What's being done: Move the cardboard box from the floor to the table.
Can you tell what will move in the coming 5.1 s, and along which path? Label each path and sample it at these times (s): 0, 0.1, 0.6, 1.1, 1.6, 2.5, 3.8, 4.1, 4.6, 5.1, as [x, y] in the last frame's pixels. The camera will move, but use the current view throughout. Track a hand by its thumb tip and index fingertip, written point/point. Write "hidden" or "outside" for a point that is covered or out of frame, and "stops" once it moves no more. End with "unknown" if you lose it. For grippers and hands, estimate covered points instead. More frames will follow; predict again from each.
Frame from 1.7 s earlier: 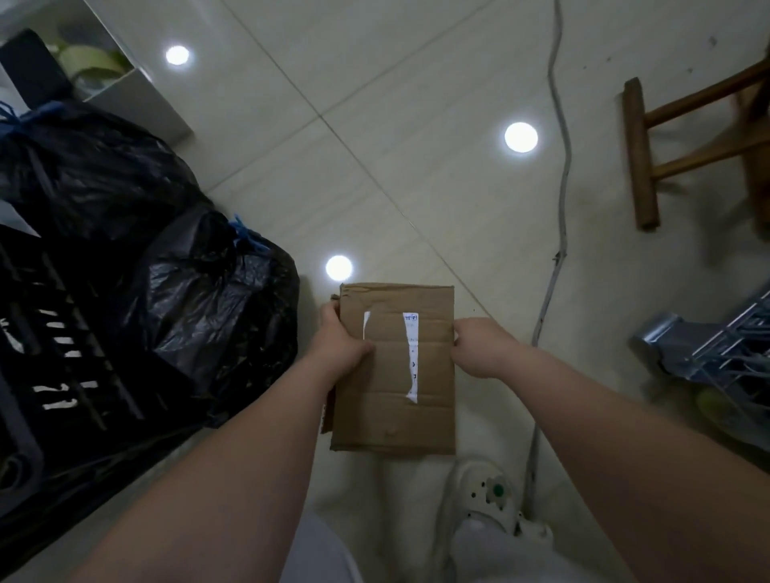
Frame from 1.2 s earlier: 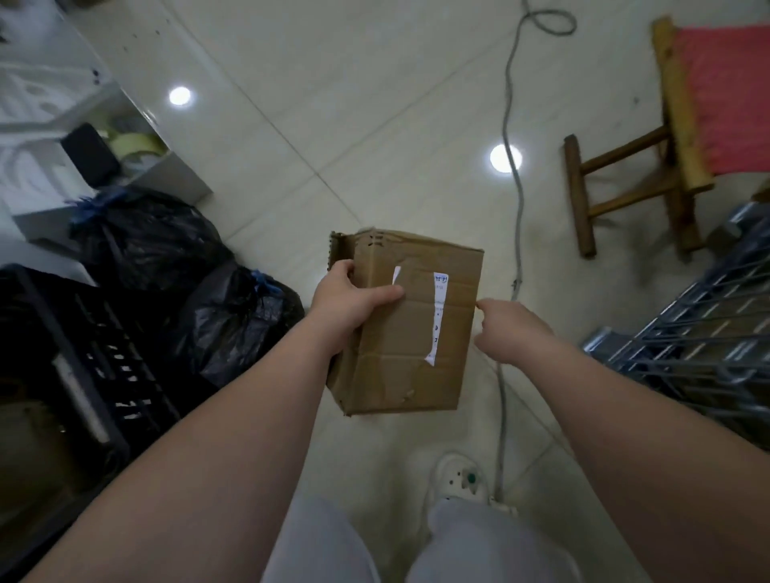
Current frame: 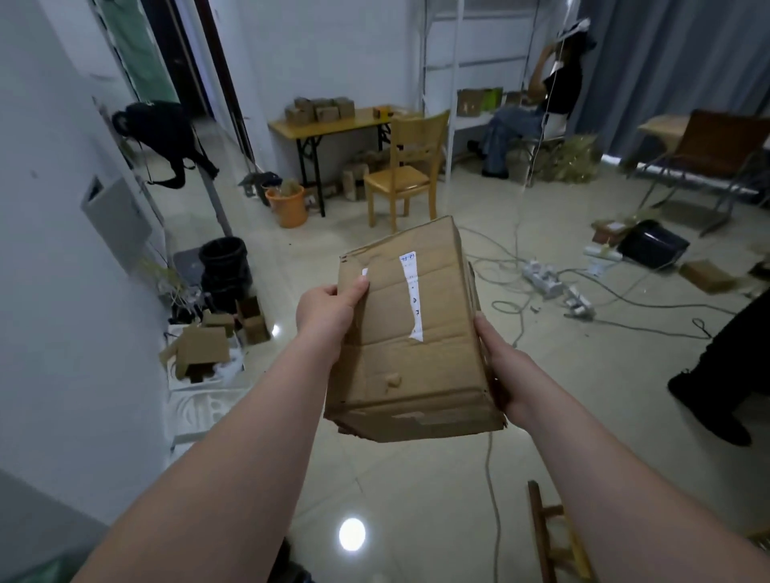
large cardboard box with torn white label: [409, 333] [400, 304] [350, 169] [345, 135] [356, 105] [323, 79] [329, 76] [321, 69] [324, 71] [342, 80]
left hand: [366, 271]/[360, 286] [362, 251]/[352, 259] [340, 156]/[323, 170] [325, 112]/[337, 147] [338, 102]/[351, 115] [307, 82]/[314, 91] [317, 83]/[318, 86] [310, 78]/[314, 80] [315, 80]/[317, 82] [333, 80]/[335, 84]
right hand: [472, 314]/[450, 342] [459, 288]/[439, 315] [390, 162]/[393, 189] [375, 148]/[368, 145] [376, 103]/[379, 118] [341, 96]/[340, 101] [345, 84]/[344, 85] [332, 70]/[332, 81] [337, 79]/[335, 86] [353, 94]/[351, 96]

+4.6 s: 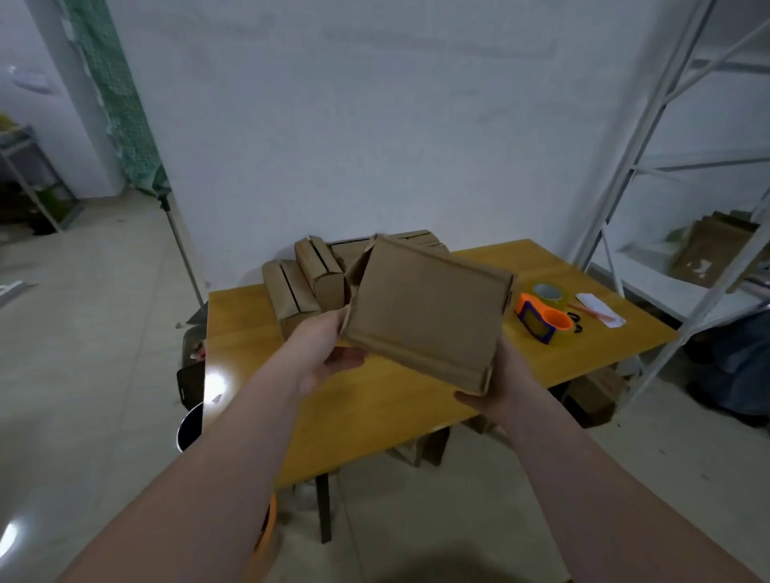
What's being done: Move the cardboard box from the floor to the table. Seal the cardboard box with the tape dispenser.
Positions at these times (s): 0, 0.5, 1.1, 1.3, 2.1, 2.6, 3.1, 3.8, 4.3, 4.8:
large cardboard box with torn white label: [427, 313] [473, 278] [465, 277] [462, 279] [494, 262] [498, 282] [493, 291] [494, 293] [498, 294] [501, 296]
orange and blue tape dispenser: [544, 319] [544, 319] [544, 319] [544, 319] [544, 319] [544, 319] [544, 319] [538, 312] [535, 257] [496, 262]
left hand: [357, 312]/[369, 320] [434, 247]/[437, 262] [455, 246]/[447, 242] [451, 249]/[444, 247] [492, 265]/[477, 251] [499, 290]/[485, 258] [500, 314]/[473, 272] stops
right hand: [475, 312]/[455, 337] [498, 296]/[489, 305] [504, 274]/[485, 301] [509, 276]/[489, 302] [528, 259]/[520, 258] [506, 254]/[499, 255] [510, 266]/[504, 266] [537, 316]/[541, 310] [549, 246]/[539, 241] [507, 268]/[488, 243]

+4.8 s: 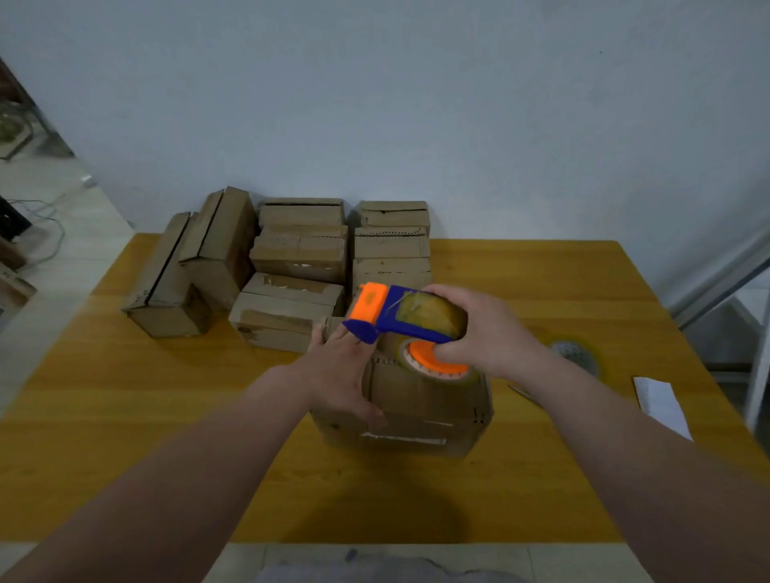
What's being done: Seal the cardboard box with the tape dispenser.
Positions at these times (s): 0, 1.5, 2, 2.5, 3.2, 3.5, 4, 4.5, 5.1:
large cardboard box with torn white label: [403, 391] [398, 399] [398, 399] [398, 399] [397, 397] [399, 398] [404, 394] [410, 388] [375, 382]
orange and blue tape dispenser: [415, 325] [400, 331] [378, 344] [372, 345] [372, 341] [372, 341] [422, 340] [474, 345] [496, 357]
left hand: [390, 418]/[391, 316] [295, 330]/[302, 337] [281, 345]/[283, 361] [317, 363]/[313, 380] [353, 405]/[318, 335] [343, 411]/[351, 322] [342, 409]/[349, 318] [399, 416]/[413, 313] [357, 412]/[386, 313]
right hand: [422, 349]/[414, 283] [416, 361]/[396, 292] [401, 364]/[375, 293] [394, 361]/[371, 298] [395, 356]/[373, 293] [394, 356]/[370, 297] [443, 367]/[414, 306] [489, 360]/[461, 305] [500, 385]/[477, 324]

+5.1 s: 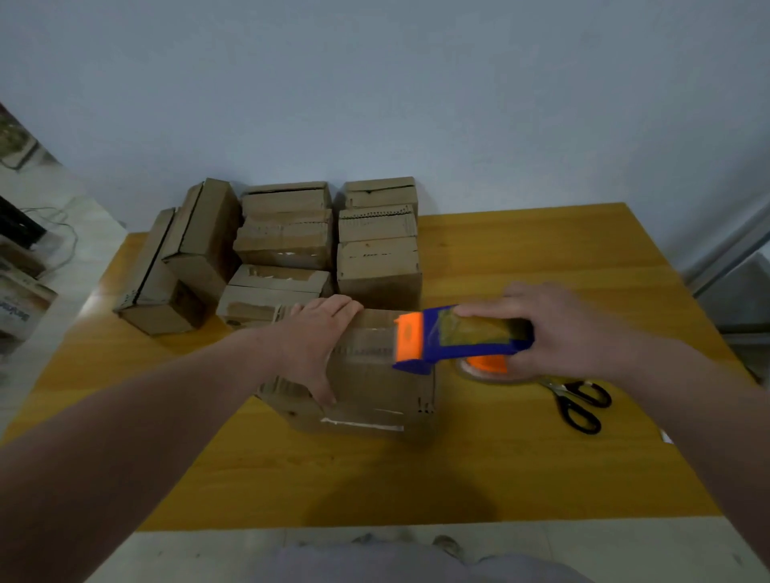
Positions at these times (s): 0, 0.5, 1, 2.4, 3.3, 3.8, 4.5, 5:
large cardboard box with torn white label: [351, 370] [359, 372] [372, 371] [369, 372] [346, 370] [346, 370] [405, 368] [411, 361]
orange and blue tape dispenser: [463, 340] [506, 346] [602, 374] [538, 376] [469, 419] [469, 419] [469, 419] [504, 406]
left hand: [338, 400]/[366, 298] [400, 410]/[418, 303] [399, 412]/[418, 307] [402, 413]/[417, 304] [377, 397]/[377, 337] [306, 348]/[286, 314] [370, 304]/[352, 267] [441, 430]/[449, 328]
right hand: [476, 368]/[449, 305] [489, 373]/[468, 308] [539, 405]/[523, 338] [493, 386]/[494, 334] [422, 345]/[420, 311] [424, 343]/[425, 305] [490, 343]/[493, 356] [494, 399]/[518, 403]

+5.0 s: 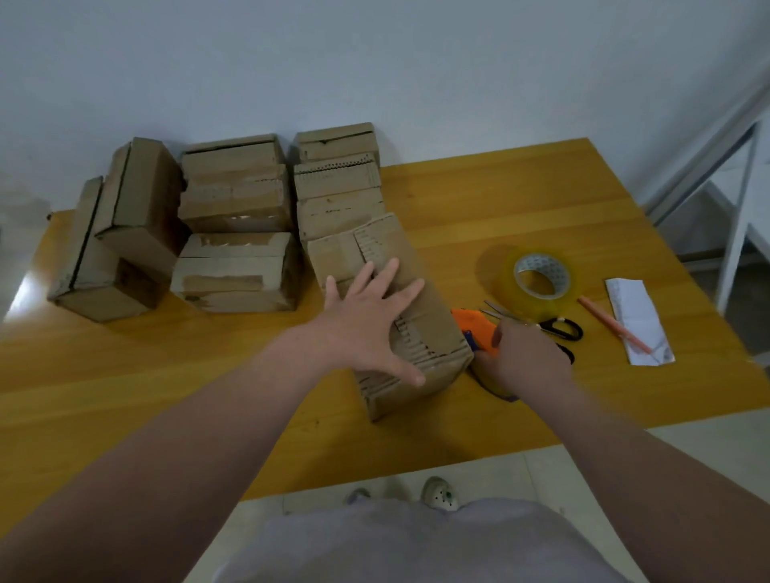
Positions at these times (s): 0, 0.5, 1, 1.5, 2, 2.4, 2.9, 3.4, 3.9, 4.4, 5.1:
large cardboard box with torn white label: [387, 315] [355, 300] [344, 322] [344, 322] [344, 322] [344, 322] [344, 322] [344, 322] [344, 322] [329, 321] [360, 331]
orange and blue tape dispenser: [487, 345] [471, 315] [358, 307] [273, 365] [283, 382] [421, 397] [433, 399] [426, 397] [378, 389] [367, 393] [448, 394]
left hand: [424, 380]/[424, 277] [363, 362]/[400, 284] [331, 224]/[349, 250] [315, 263]/[327, 266] [308, 300]/[313, 291] [268, 336]/[269, 336] [264, 348]/[265, 375] [296, 358]/[300, 375] [284, 345]/[294, 346] [298, 352]/[300, 336] [386, 387]/[353, 319]
right hand: [474, 345]/[496, 346] [486, 288]/[482, 275] [416, 293]/[427, 218] [391, 311]/[381, 221] [397, 327]/[366, 243] [468, 345]/[427, 275] [447, 365]/[406, 292] [444, 373]/[405, 298] [436, 376]/[407, 300] [438, 373]/[407, 305] [451, 372]/[414, 300]

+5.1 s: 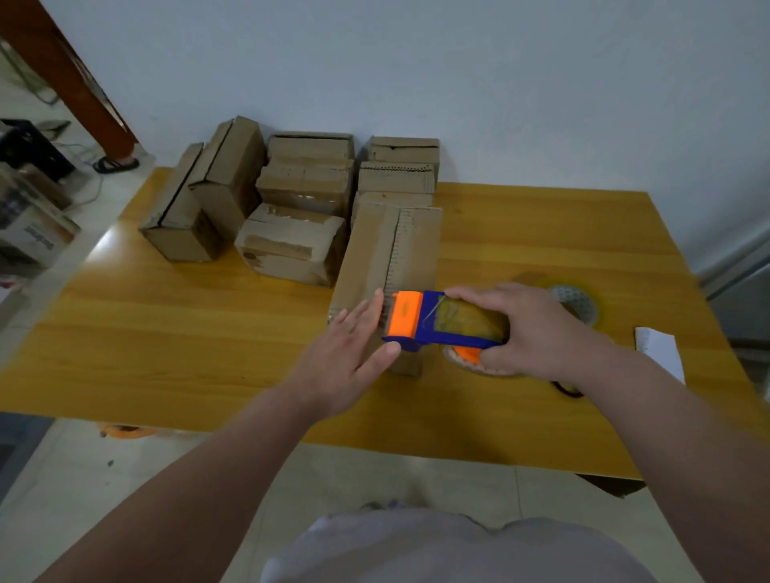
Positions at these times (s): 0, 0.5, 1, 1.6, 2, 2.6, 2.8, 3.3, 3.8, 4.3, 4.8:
large cardboard box with torn white label: [389, 279] [422, 289] [431, 282] [450, 279] [443, 280] [422, 284] [415, 284] [377, 293] [336, 325] [327, 337] [325, 326]
orange and blue tape dispenser: [448, 326] [511, 342] [520, 343] [527, 353] [504, 356] [520, 349] [531, 352] [532, 364] stops
left hand: [398, 343]/[383, 291] [418, 350]/[410, 309] [460, 344]/[441, 299] [452, 337]/[444, 301] [450, 334]/[443, 301] [434, 285]/[436, 297] [389, 257]/[393, 264] [292, 233]/[329, 252] [346, 277]/[355, 241] [388, 309]/[400, 272] [376, 313]/[395, 275]
right hand: [459, 353]/[440, 282] [513, 361]/[484, 297] [514, 368]/[489, 299] [517, 369]/[484, 313] [496, 358]/[464, 323] [521, 378]/[502, 339] [492, 352]/[479, 317] [436, 311]/[445, 259] [434, 313]/[414, 312] [418, 331]/[409, 311] [399, 307]/[397, 301]

